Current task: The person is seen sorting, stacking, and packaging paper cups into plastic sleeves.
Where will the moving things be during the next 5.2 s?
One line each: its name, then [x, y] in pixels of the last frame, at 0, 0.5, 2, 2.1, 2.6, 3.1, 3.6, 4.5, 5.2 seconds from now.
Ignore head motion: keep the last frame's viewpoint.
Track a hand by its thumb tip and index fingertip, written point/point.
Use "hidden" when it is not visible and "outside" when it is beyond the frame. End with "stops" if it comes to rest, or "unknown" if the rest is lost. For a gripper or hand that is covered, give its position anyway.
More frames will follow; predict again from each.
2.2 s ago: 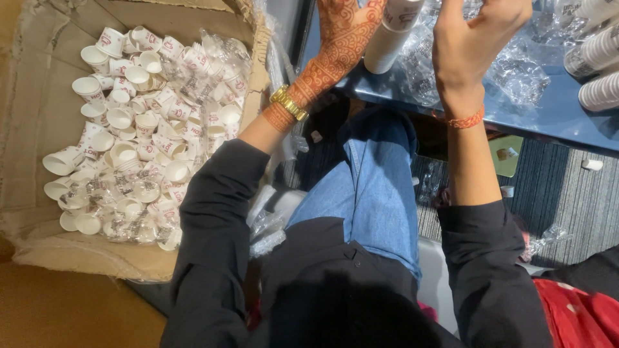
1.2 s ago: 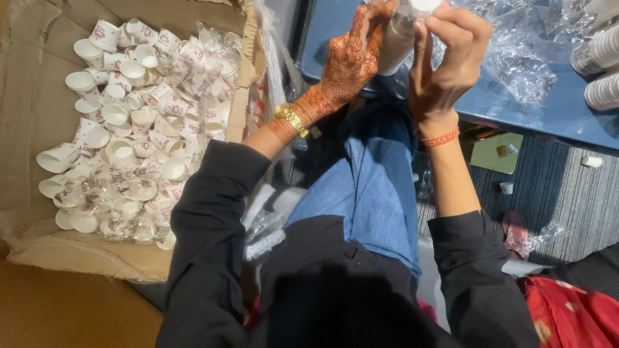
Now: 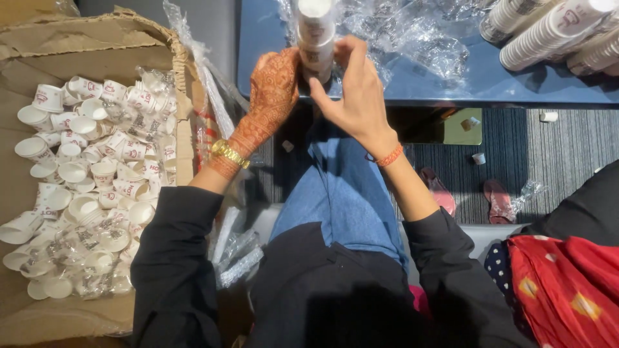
stack of white paper cups: [316, 41] [294, 49] [291, 49] [292, 51] [297, 47] [295, 62] [297, 63] [296, 56] [303, 116]
clear plastic sleeve: [316, 37] [292, 46] [290, 47] [291, 49] [297, 47] [295, 62] [297, 63] [296, 56] [302, 116]
left hand: [294, 76]/[298, 50] [295, 83]/[295, 67] [310, 78]/[273, 37] [309, 83]/[271, 41] [297, 97]/[275, 49] [302, 93]/[275, 52] [312, 83]/[277, 51] [307, 88]/[274, 61] [286, 163]/[277, 135]
right hand: [316, 78]/[338, 41] [302, 77]/[324, 42] [302, 102]/[309, 65] [306, 100]/[310, 60] [284, 82]/[305, 45] [285, 89]/[304, 53] [292, 89]/[310, 48] [291, 95]/[301, 55] [291, 170]/[302, 113]

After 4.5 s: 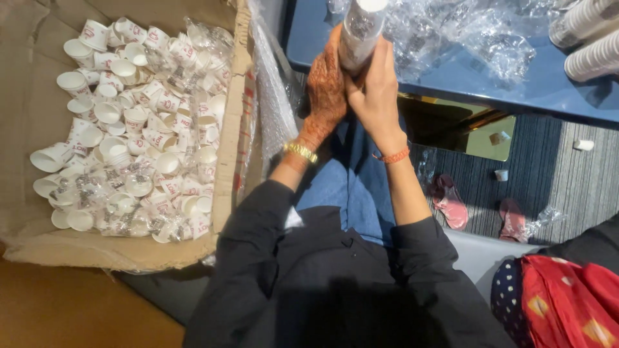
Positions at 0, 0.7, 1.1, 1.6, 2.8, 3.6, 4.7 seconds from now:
stack of white paper cups: [361, 33] [358, 95] [358, 84] [372, 63] [310, 77] [334, 72] [332, 77]
clear plastic sleeve: [361, 33] [358, 95] [358, 84] [372, 66] [312, 81] [334, 72] [332, 77]
left hand: [361, 69]/[335, 35] [329, 140]/[328, 110] [336, 140]/[334, 109] [353, 149]/[351, 117] [315, 78]/[330, 81] [345, 101]/[347, 88] [346, 110]/[334, 92]
right hand: [347, 72]/[371, 31] [337, 146]/[359, 91] [355, 132]/[370, 84] [355, 103]/[392, 69] [351, 130]/[355, 117] [355, 127]/[366, 109] [350, 143]/[363, 121]

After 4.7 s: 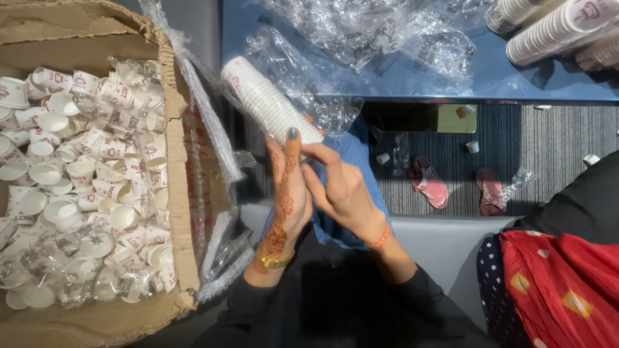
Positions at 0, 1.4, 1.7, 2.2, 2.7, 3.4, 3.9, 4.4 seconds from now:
stack of white paper cups: [271, 104] [303, 89] [324, 95] [341, 84] [355, 78] [337, 72] [442, 97] hidden
clear plastic sleeve: [271, 104] [303, 89] [324, 95] [341, 84] [355, 78] [337, 72] [442, 97] hidden
left hand: [292, 135]/[280, 115] [327, 126]/[312, 106] [329, 131]/[322, 114] [333, 134]/[325, 108] [348, 139]/[330, 96] [328, 115]/[318, 98] [335, 137]/[292, 74] [320, 75]/[313, 61]
right hand: [304, 168]/[312, 145] [335, 142]/[337, 132] [343, 140]/[353, 131] [346, 131]/[361, 122] [351, 118]/[365, 117] [329, 119]/[351, 91] [453, 149]/[434, 109] outside

